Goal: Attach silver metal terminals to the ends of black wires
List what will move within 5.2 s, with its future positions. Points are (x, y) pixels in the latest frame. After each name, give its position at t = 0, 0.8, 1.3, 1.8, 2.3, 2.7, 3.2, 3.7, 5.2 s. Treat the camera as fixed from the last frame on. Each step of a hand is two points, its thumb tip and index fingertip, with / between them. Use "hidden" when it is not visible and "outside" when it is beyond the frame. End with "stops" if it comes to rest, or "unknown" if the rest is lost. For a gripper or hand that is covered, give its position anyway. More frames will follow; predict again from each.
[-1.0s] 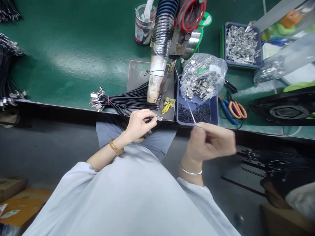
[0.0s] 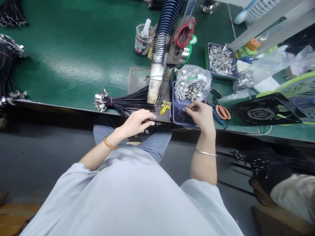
silver metal terminal: (185, 109) (186, 107) (189, 107) (160, 115) (159, 114) (160, 113) (159, 111) stops
left hand: (152, 121)/(153, 122) (157, 118)/(154, 117) (157, 118)/(154, 118) (158, 118)/(155, 120) (160, 117)/(154, 118) (159, 117)/(154, 118) (159, 114)/(156, 117) (156, 110)/(156, 113) (157, 110)/(158, 112)
right hand: (184, 108)/(187, 110) (184, 107)/(186, 109) (189, 107)/(191, 110) (164, 115)/(163, 118) (164, 117)/(164, 120) (165, 117)/(165, 119) (162, 114)/(162, 117) (159, 113)/(158, 115) (160, 111)/(159, 115)

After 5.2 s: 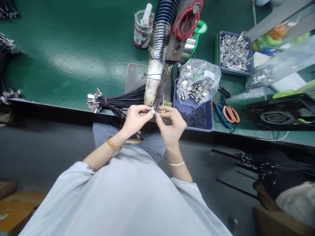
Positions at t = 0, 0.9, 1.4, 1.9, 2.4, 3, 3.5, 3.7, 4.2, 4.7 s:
black wire: (143, 113) (143, 115) (143, 116) (143, 120) (142, 120) stops
silver metal terminal: (156, 111) (155, 112) (155, 113) (154, 118) (158, 123) (155, 116) stops
left hand: (154, 112)/(156, 114) (153, 115)/(154, 116) (154, 115)/(153, 116) (150, 120)/(153, 122) (156, 126)/(151, 127) (151, 118)/(149, 120) (151, 119)/(148, 123) (151, 121)/(148, 124) (152, 121)/(153, 124) (152, 119)/(154, 121)
right hand: (157, 113)/(156, 117) (156, 114)/(156, 118) (156, 115)/(155, 120) (153, 118)/(155, 124) (181, 109)/(182, 111) (185, 111)/(187, 112) (158, 115)/(157, 122) (155, 115)/(156, 124) (158, 115)/(158, 123) (159, 117)/(156, 116)

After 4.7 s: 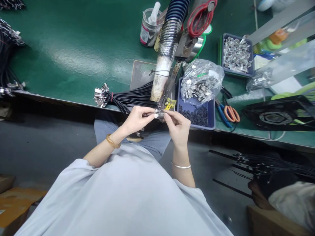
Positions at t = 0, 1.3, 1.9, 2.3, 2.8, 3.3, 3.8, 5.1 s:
black wire: (147, 115) (148, 112) (143, 116) (148, 126) (148, 126) hidden hidden hidden
black wire: hidden hidden hidden (140, 102) (142, 105) (145, 113) (147, 115) (148, 112)
silver metal terminal: (160, 114) (161, 112) (154, 114) (154, 132) (154, 132) hidden hidden hidden
silver metal terminal: hidden hidden hidden (193, 96) (189, 111) (161, 113) (159, 114) (163, 112)
left hand: (157, 115)/(159, 118) (158, 111)/(158, 114) (154, 114)/(153, 117) (150, 107)/(150, 108) (151, 108)/(151, 110) (156, 113)/(155, 117) (158, 118)/(155, 122) (158, 115)/(156, 118)
right hand: (164, 113)/(161, 113) (163, 112)/(164, 116) (191, 110)/(193, 111) (191, 98)/(195, 98) (188, 110)/(191, 113) (163, 114)/(162, 117) (160, 117)/(157, 118) (165, 115)/(164, 116)

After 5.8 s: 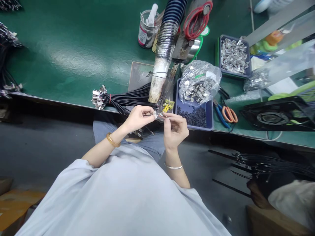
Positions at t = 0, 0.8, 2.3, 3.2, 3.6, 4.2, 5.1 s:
silver metal terminal: (161, 115) (161, 108) (159, 109) (159, 110) (159, 109) (155, 113) (157, 113)
left hand: (155, 117)/(153, 120) (156, 110)/(158, 112) (156, 110)/(160, 111) (155, 113)/(158, 113) (156, 111)/(157, 112) (153, 115)/(155, 118) (155, 115)/(153, 117)
right hand: (165, 117)/(166, 119) (160, 115)/(158, 118) (161, 112)/(159, 114) (160, 112)/(161, 115) (160, 110)/(158, 115) (158, 116)/(156, 115) (181, 102)/(182, 103)

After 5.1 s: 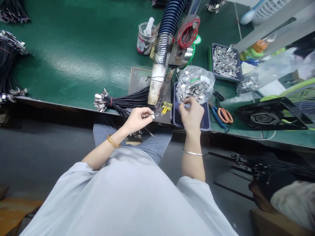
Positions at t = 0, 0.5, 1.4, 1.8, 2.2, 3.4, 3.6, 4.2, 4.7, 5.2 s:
black wire: (145, 116) (146, 118) (145, 118) (147, 116) (146, 114) (146, 125) (146, 125) hidden hidden hidden
black wire: hidden hidden hidden hidden hidden (142, 106) (142, 106) (146, 113) (145, 116) (143, 118)
silver metal terminal: (157, 115) (159, 116) (159, 118) (160, 115) (160, 112) (154, 128) (154, 128) hidden hidden hidden
silver metal terminal: hidden hidden hidden hidden hidden hidden (188, 101) (178, 114) (159, 115) (155, 117)
left hand: (154, 117)/(153, 118) (153, 118)/(151, 120) (155, 118)/(156, 121) (155, 116)/(157, 118) (155, 113)/(156, 116) (149, 110)/(150, 111) (148, 110)/(149, 111) (153, 114)/(154, 117) (156, 116)/(155, 118) (157, 117)/(151, 124)
right hand: (179, 104)/(180, 105) (161, 113)/(158, 119) (161, 119)/(160, 118) (170, 117)/(170, 116) (161, 115)/(163, 118) (190, 104)/(193, 107) (185, 103)/(188, 105) (177, 115)/(181, 120) (161, 117)/(159, 118) (157, 118)/(154, 119)

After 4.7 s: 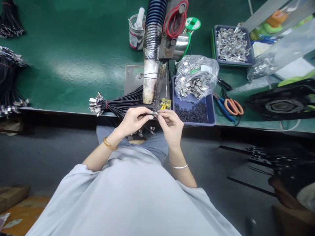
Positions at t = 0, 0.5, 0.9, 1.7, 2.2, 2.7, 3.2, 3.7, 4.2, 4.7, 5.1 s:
left hand: (153, 116)/(153, 118) (154, 116)/(148, 125) (155, 121)/(148, 126) (153, 114)/(153, 117) (153, 111)/(155, 113) (153, 111)/(154, 113) (152, 111)/(154, 113) (152, 114)/(154, 115) (152, 116)/(155, 118) (153, 111)/(156, 114) (152, 110)/(156, 112)
right hand: (158, 116)/(156, 117) (154, 117)/(152, 119) (154, 119)/(151, 120) (160, 117)/(158, 118) (157, 114)/(155, 118) (157, 114)/(154, 119) (157, 113)/(154, 118) (156, 115)/(154, 119) (157, 113)/(157, 115) stops

